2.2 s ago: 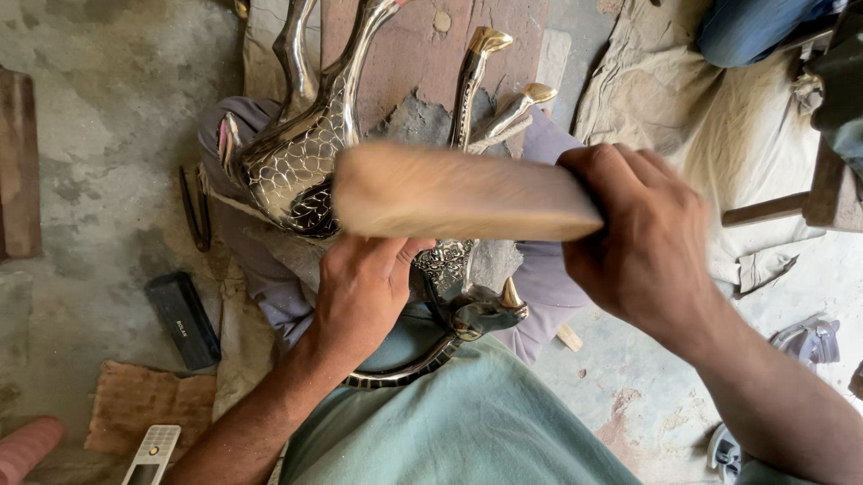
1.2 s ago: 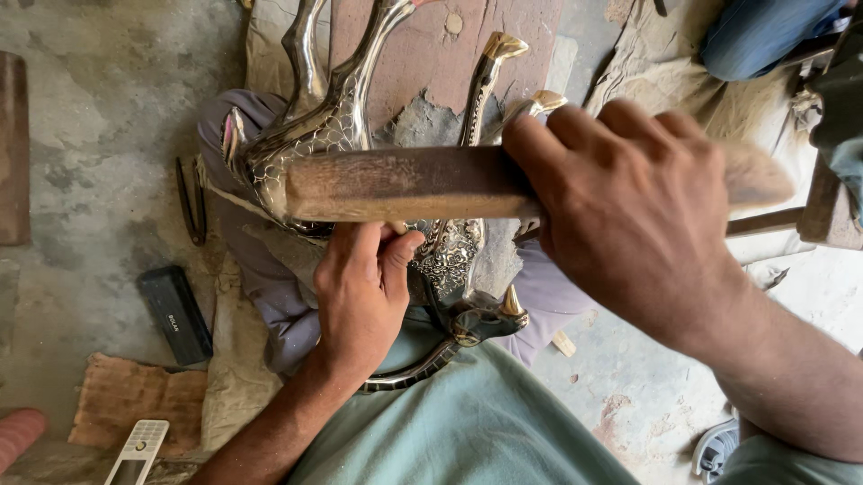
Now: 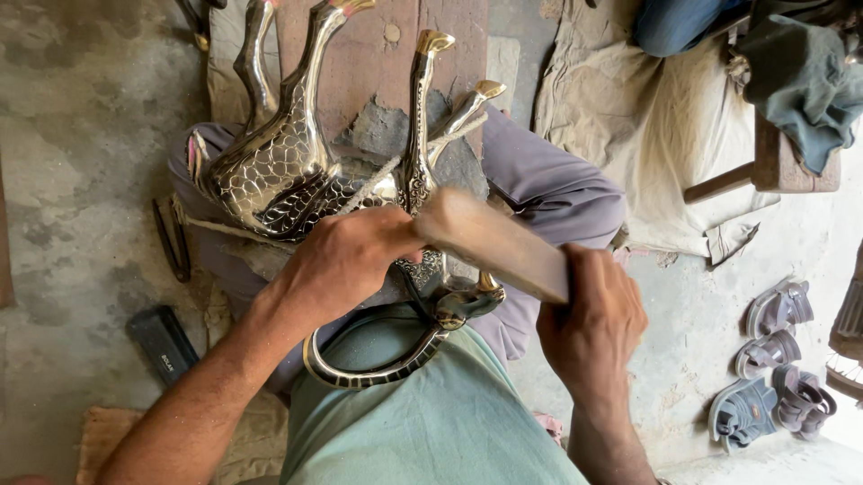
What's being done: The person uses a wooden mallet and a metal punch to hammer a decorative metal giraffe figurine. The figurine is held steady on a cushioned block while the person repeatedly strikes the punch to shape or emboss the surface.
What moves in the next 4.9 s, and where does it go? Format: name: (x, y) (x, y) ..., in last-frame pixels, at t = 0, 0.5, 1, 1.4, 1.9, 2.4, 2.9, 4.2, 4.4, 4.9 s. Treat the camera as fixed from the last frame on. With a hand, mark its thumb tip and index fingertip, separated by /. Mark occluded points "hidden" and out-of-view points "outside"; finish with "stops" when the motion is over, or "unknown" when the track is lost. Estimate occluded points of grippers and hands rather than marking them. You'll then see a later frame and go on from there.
wooden mallet bar: (526, 263) (536, 291) (613, 139) (516, 166) (568, 124) (596, 64) (577, 9) outside outside (515, 1)
metal punch: hidden hidden (399, 203) (387, 211) (335, 146) (385, 110) (382, 119) stops
left hand: (407, 242)/(435, 228) (399, 242)/(413, 237) (408, 224)/(397, 196) (398, 223)/(383, 210) (367, 167)/(351, 157) (412, 137)/(377, 113) (410, 138)/(379, 124) (414, 138)/(384, 116) (414, 141)/(383, 120) (415, 143)/(384, 124)
right hand: (545, 276)/(570, 258) (544, 282)/(562, 264) (531, 203)/(568, 167) (554, 165)/(526, 137) (546, 185)/(573, 143) (569, 147)/(606, 89) outside outside (571, 5)/outside outside

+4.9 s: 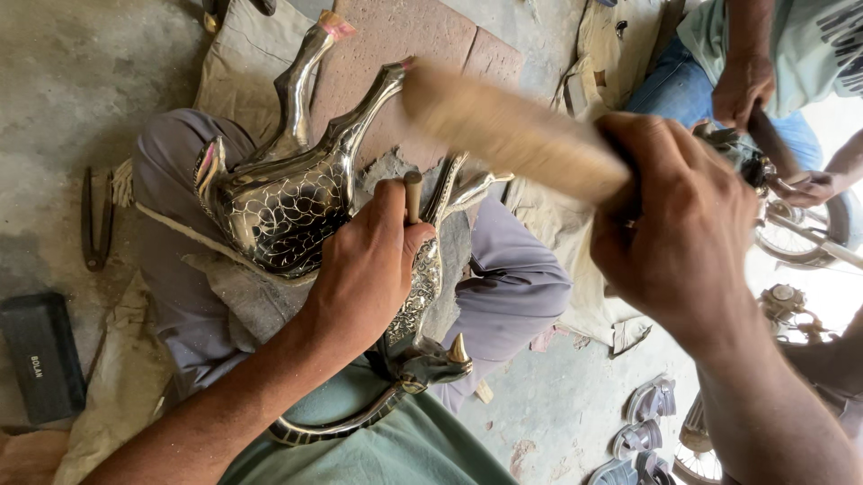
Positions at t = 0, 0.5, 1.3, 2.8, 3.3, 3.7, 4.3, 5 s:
wooden mallet bar: (560, 155) (560, 134) (561, 181) (524, 163) (489, 213) (506, 192) (552, 207) (556, 233)
metal punch: (413, 201) (417, 209) (431, 220) (426, 238) (424, 245) (424, 250) (429, 251) (430, 265)
left hand: (431, 229)/(409, 205) (431, 234)/(413, 202) (435, 245)/(427, 202) (434, 264)/(423, 236) (433, 270)/(417, 246) (428, 274)/(424, 238) (428, 276)/(426, 249) (423, 287)/(426, 263)
right hand: (615, 168)/(607, 131) (608, 177)/(608, 130) (589, 204)/(583, 168) (525, 241)/(529, 187) (553, 239)/(536, 217) (554, 260)/(541, 225) (546, 273)/(554, 231) (566, 282)/(569, 245)

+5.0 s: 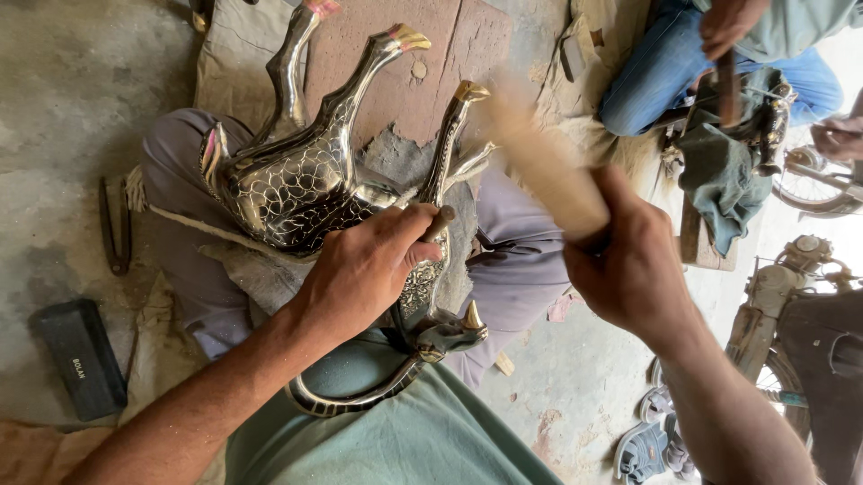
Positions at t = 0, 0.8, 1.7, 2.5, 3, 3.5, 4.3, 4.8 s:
wooden mallet bar: (560, 182) (578, 215) (602, 222) (632, 279) (530, 302) (551, 336) (533, 371) (504, 360)
metal punch: (437, 226) (428, 232) (432, 255) (450, 276) (446, 282) (449, 300) (440, 322) (430, 301)
left hand: (432, 249)/(432, 224) (430, 255)/(428, 226) (416, 266)/(434, 240) (419, 270)/(451, 264) (425, 269)/(464, 266) (426, 285)/(446, 285) (418, 298)/(442, 305) (420, 310)/(421, 307)
right hand: (574, 230)/(573, 192) (570, 258)/(590, 223) (575, 264)/(595, 229) (563, 299)/(572, 289) (557, 319)/(562, 302) (539, 341)/(561, 328) (521, 364)/(539, 356) (510, 346)/(526, 343)

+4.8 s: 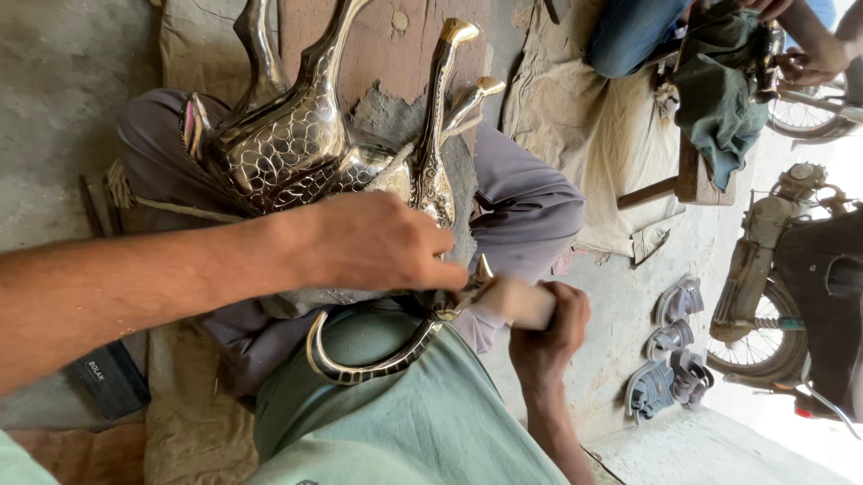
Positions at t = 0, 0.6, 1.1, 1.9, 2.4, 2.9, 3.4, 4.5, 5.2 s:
wooden mallet bar: (523, 304) (576, 222) (587, 226) (575, 231) (552, 241) (550, 240) (548, 244) (538, 150) (562, 123)
metal punch: (448, 250) (433, 225) (418, 230) (392, 241) (219, 230) (264, 240) (219, 169) (435, 111) (449, 119)
off-white rope: (388, 168) (388, 168) (388, 168) (388, 168) (388, 168) (395, 190) (605, 57) stops
left hand: (438, 261)/(438, 258) (430, 244)/(440, 202) (416, 248)/(433, 219) (405, 249)/(415, 232) (266, 234)/(226, 220) (296, 241)/(278, 244) (273, 165)/(229, 146) (433, 150)/(429, 111) (440, 156)/(446, 104)
right hand: (528, 291)/(544, 285) (549, 239)/(584, 226) (598, 214)/(607, 197) (594, 237)/(603, 214) (523, 236)/(531, 238) (525, 243)/(534, 247) (522, 245)/(530, 250) (535, 197)/(554, 146) (544, 183)/(564, 132)

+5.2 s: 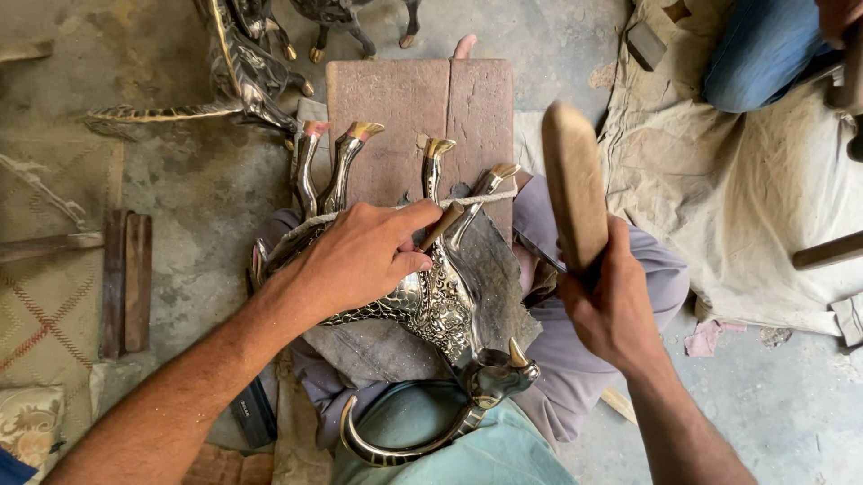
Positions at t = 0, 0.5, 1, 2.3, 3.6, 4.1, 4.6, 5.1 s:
wooden mallet bar: (583, 209) (557, 252) (562, 281) (574, 274) (554, 259) (552, 240) (525, 258) (550, 232)
metal punch: (440, 228) (438, 233) (437, 238) (435, 233) (410, 247) (412, 242) (413, 243) (419, 231)
left hand: (432, 262)/(437, 214) (428, 265)/(433, 225) (426, 269)/(433, 230) (424, 260)/(426, 228) (410, 274)/(404, 245) (408, 275)/(404, 245) (410, 274)/(412, 240) (413, 265)/(418, 228)
right hand: (571, 274)/(586, 218) (587, 289)/(581, 230) (592, 319)/(582, 255) (591, 312)/(597, 260) (579, 284)/(567, 232) (548, 282)/(568, 225) (544, 296)/(544, 230) (545, 277)/(569, 214)

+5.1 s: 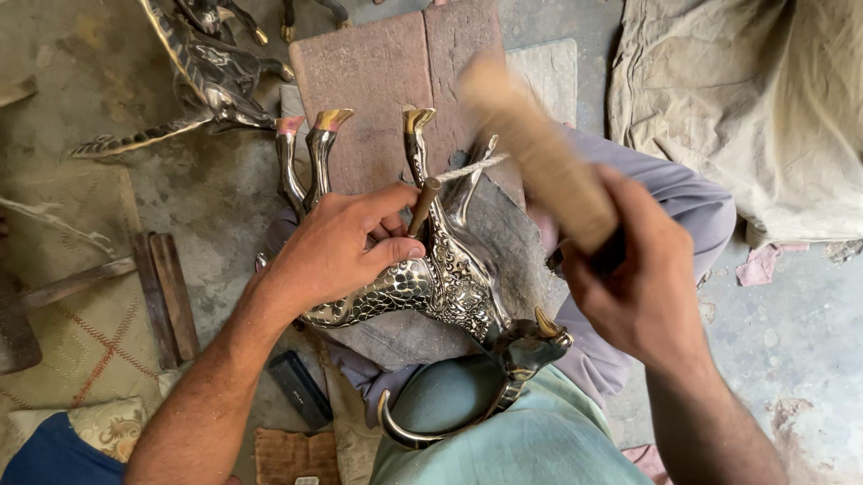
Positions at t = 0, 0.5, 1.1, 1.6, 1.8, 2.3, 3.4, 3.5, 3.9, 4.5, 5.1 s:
wooden mallet bar: (566, 189) (617, 210) (437, 138) (431, 180) (402, 164) (437, 170) (435, 162) (429, 156) (466, 162) (467, 155) (406, 242)
metal punch: (422, 209) (351, 214) (355, 241) (358, 252) (355, 243) (360, 247) (372, 234) (375, 232) (381, 228) (335, 255) (358, 282)
left hand: (422, 247)/(422, 205) (385, 241)/(364, 215) (386, 259)/(357, 245) (387, 261)/(359, 258) (388, 260)/(363, 253) (386, 264)/(364, 250) (391, 266)/(367, 236) (391, 265)/(368, 236) (395, 262)/(376, 230) (370, 273)/(349, 261) (378, 278)/(361, 284)
right hand: (567, 240)/(586, 165) (589, 269)/(618, 236) (492, 164)/(505, 126) (455, 157)/(452, 147) (459, 158)/(454, 134) (481, 167)/(461, 135) (509, 196)/(499, 165) (492, 193)/(482, 157) (514, 214)/(523, 177) (505, 226)/(512, 162) (406, 229)/(355, 200)

